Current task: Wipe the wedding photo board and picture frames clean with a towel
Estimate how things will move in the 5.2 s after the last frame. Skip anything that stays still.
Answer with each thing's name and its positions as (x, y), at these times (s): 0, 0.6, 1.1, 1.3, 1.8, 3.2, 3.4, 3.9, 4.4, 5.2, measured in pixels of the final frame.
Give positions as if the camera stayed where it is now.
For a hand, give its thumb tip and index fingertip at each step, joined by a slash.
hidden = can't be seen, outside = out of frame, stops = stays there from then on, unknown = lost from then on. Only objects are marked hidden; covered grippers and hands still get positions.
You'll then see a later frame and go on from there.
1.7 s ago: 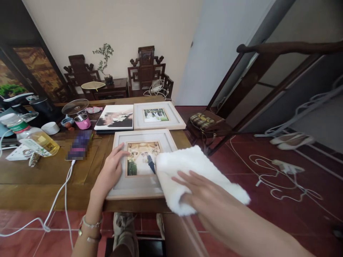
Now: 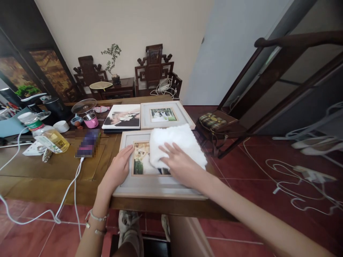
white towel: (176, 147) (177, 139) (183, 173) (178, 188) (170, 130) (154, 178) (157, 118) (155, 136) (189, 166) (193, 166)
right hand: (172, 167)/(161, 161) (174, 154)/(160, 148) (173, 198)/(159, 189) (170, 217)/(153, 204) (164, 146)/(155, 140) (179, 193)/(158, 196) (172, 138)/(157, 140) (156, 147)/(149, 148) (189, 181)/(175, 184) (191, 185)/(176, 183)

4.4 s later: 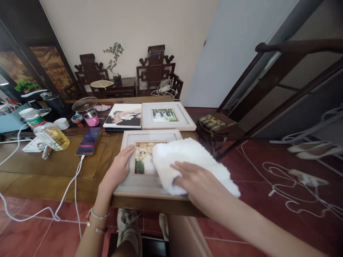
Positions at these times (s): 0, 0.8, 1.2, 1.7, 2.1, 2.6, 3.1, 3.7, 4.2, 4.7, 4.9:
white towel: (190, 166) (193, 167) (158, 178) (202, 178) (159, 174) (185, 145) (193, 170) (171, 134) (180, 182) (167, 140) (174, 173)
right hand: (189, 181)/(175, 184) (192, 185)/(177, 183) (147, 200)/(141, 194) (200, 198)/(185, 198) (153, 194)/(143, 189) (192, 165)/(178, 163) (199, 191)/(183, 190) (174, 147)/(164, 145) (180, 204)/(162, 200) (165, 155)/(154, 152) (170, 198)/(156, 191)

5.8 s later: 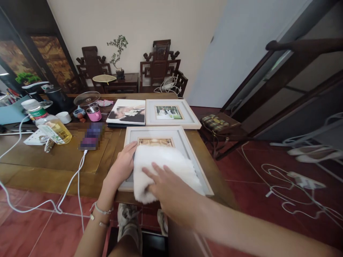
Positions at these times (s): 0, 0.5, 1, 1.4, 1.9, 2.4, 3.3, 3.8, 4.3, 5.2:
white towel: (164, 172) (158, 134) (158, 165) (204, 170) (148, 134) (158, 129) (191, 150) (190, 151) (193, 169) (186, 154)
left hand: (133, 154)/(142, 144) (137, 151)/(138, 138) (136, 150)/(137, 137) (132, 156)/(141, 145) (132, 157)/(145, 149) (131, 158)/(144, 152) (133, 152)/(143, 149) (135, 151)/(142, 142) (140, 150)/(140, 141) (139, 151)/(142, 141)
right hand: (162, 190)/(148, 180) (152, 150)/(144, 146) (143, 183)/(139, 181) (202, 189)/(184, 190) (152, 145)/(143, 147) (155, 140)/(150, 140) (196, 171)/(180, 169) (193, 170)/(175, 165) (186, 192)/(172, 186) (181, 174)/(168, 168)

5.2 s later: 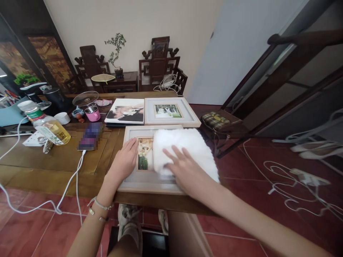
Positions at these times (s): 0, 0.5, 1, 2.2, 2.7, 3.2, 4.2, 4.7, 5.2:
white towel: (184, 153) (180, 143) (184, 166) (173, 185) (156, 134) (162, 169) (146, 132) (192, 134) (196, 151)
left hand: (137, 151)/(140, 141) (137, 151)/(140, 141) (137, 151)/(140, 141) (136, 152)/(139, 142) (136, 147)/(138, 138) (132, 147)/(137, 139) (140, 155)/(141, 149) (139, 153)/(140, 143) (140, 153)/(141, 143)
right hand: (180, 173)/(166, 168) (180, 160)/(164, 155) (178, 189)/(164, 182) (172, 216)/(154, 205) (152, 150)/(144, 148) (151, 188)/(148, 186) (147, 143)/(137, 142) (196, 144)/(183, 149) unknown

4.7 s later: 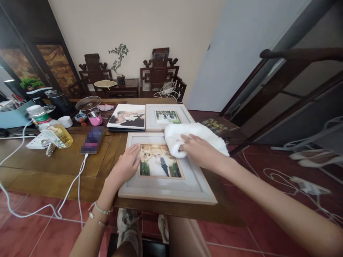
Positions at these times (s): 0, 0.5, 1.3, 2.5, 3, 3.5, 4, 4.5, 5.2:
white towel: (192, 140) (196, 157) (205, 195) (177, 155) (178, 166) (172, 150) (170, 165) (165, 159) (173, 192)

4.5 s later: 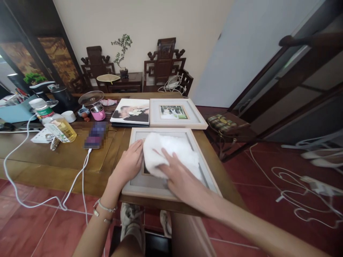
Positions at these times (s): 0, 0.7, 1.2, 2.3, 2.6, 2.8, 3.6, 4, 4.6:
white towel: (170, 155) (178, 189) (166, 134) (190, 130) (191, 140) (205, 177) (188, 146) (197, 190) (187, 148)
left hand: (143, 154)/(147, 144) (140, 154)/(145, 143) (147, 152)/(145, 137) (145, 155)/(147, 143) stops
right hand: (175, 178)/(152, 168) (182, 215)/(159, 210) (161, 150)/(151, 148) (193, 142)/(178, 141) (187, 154)/(175, 154) (188, 188)/(182, 192) (182, 161)/(170, 157) (192, 215)/(172, 208) (180, 167)/(167, 161)

